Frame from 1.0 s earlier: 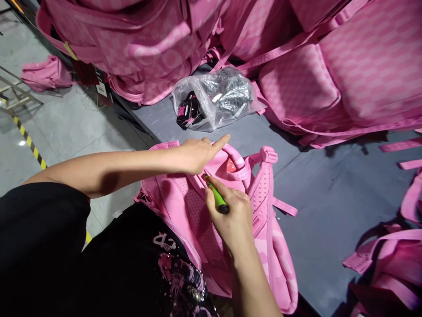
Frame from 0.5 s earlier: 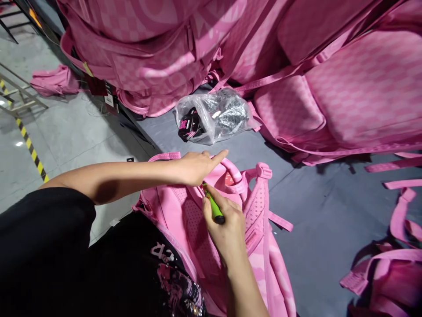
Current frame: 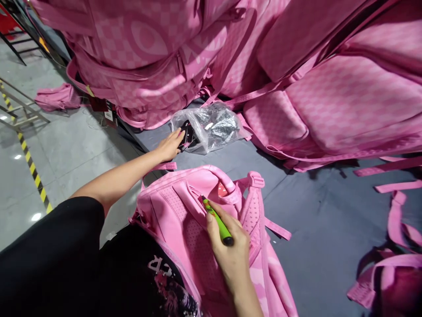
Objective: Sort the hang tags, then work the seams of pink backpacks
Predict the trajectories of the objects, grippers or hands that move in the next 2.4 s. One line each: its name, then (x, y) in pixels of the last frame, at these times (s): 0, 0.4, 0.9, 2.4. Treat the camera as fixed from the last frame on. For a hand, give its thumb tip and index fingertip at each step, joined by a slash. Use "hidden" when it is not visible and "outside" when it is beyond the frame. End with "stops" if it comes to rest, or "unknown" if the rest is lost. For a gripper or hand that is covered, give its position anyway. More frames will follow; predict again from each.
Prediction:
green pen-shaped tool: (218, 223) (216, 223) (215, 223) (263, 257)
small black tag: hidden hidden (185, 128) (222, 218)
left hand: (177, 147)/(183, 132) (184, 138)/(187, 136) (180, 134)/(182, 135) (208, 212)/(203, 208)
right hand: (209, 215)/(208, 203) (209, 219)/(210, 201) (207, 220)/(212, 202) (230, 228)/(232, 224)

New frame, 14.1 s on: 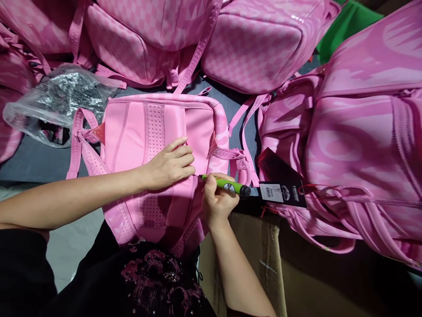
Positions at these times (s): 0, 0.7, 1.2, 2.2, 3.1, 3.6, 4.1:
green pen-shaped tool: (226, 184) (222, 179) (283, 280) (209, 220) (206, 188) (199, 187) (201, 188)
pink backpack: (162, 167) (159, 172) (165, 195) (181, 231) (180, 214) (177, 211) (176, 212)
left hand: (192, 168)/(187, 169) (189, 168)/(187, 160) (192, 212)/(164, 184) (183, 173)/(215, 145) (187, 160)/(209, 133) (187, 158)/(207, 132) (184, 157)/(205, 132)
right hand: (208, 175)/(205, 178) (207, 177)/(205, 178) (213, 227)/(232, 236) (197, 211)/(201, 191) (195, 190)/(187, 182) (191, 190)/(184, 187) (191, 190)/(185, 185)

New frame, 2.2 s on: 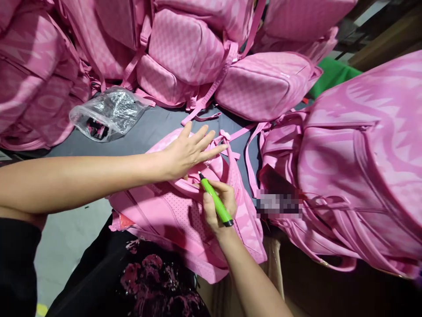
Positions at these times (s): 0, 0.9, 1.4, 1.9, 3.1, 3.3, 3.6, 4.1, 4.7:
green pen-shaped tool: (216, 200) (214, 181) (209, 179) (210, 181) (176, 181) (167, 180) (150, 196) (151, 185) (149, 187)
pink backpack: (191, 211) (191, 201) (188, 199) (187, 199) (172, 208) (171, 208) (177, 209) (179, 207) (180, 203)
left hand: (197, 166)/(224, 147) (200, 160)/(220, 141) (200, 159)/(218, 140) (198, 157)/(217, 140) (159, 168)/(169, 139) (147, 173)/(164, 138) (139, 167)/(158, 140) (134, 175)/(148, 135) (130, 170)/(137, 130)
right hand: (206, 193)/(211, 178) (205, 181)/(199, 175) (202, 181)/(197, 179) (202, 182)/(197, 178) (170, 182)/(167, 179) (158, 179)/(156, 177) (142, 193)/(140, 187) (144, 184)/(142, 180) (142, 186)/(138, 179)

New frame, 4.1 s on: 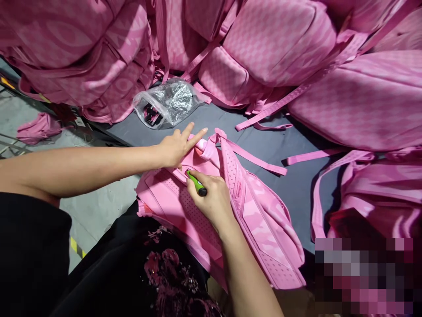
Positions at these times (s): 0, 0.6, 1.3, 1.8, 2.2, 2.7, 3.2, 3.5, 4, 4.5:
green pen-shaped tool: (196, 183) (193, 184) (190, 175) (191, 175) (186, 171) (187, 172) (187, 171) (187, 171) stops
pink backpack: (218, 216) (222, 212) (217, 195) (216, 194) (213, 194) (214, 195) (217, 193) stops
left hand: (177, 167)/(204, 130) (175, 161)/(196, 124) (176, 158)/(186, 125) (176, 157)/(186, 127) stops
right hand: (189, 181)/(186, 176) (186, 182)/(183, 173) (181, 174)/(180, 169) (184, 173)/(180, 164) (181, 174)/(178, 166) (183, 172)/(181, 165) (181, 170)/(180, 162) (183, 172)/(180, 164) stops

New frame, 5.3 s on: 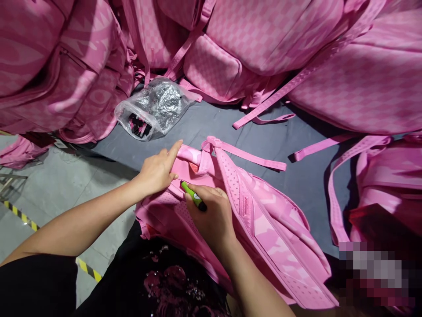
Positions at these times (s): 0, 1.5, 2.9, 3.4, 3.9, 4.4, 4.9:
green pen-shaped tool: (193, 195) (203, 203) (227, 196) (241, 204) (235, 201) hidden hidden
pink backpack: (229, 225) (210, 222) (214, 235) (211, 235) (206, 234) (202, 229) (198, 229)
small black tag: hidden (141, 126) (196, 184) (183, 196) hidden hidden hidden
left hand: (174, 173)/(179, 141) (136, 127)/(138, 129) (175, 198)/(157, 163) (167, 198)/(165, 190) (168, 199)/(155, 182) (162, 192)/(153, 174) (166, 192)/(156, 174)
right hand: (186, 193)/(181, 184) (195, 201)/(192, 193) (219, 191)/(205, 189) (199, 198)/(195, 202) (190, 197)/(187, 197) (164, 178)/(166, 179) (165, 190)/(167, 188)

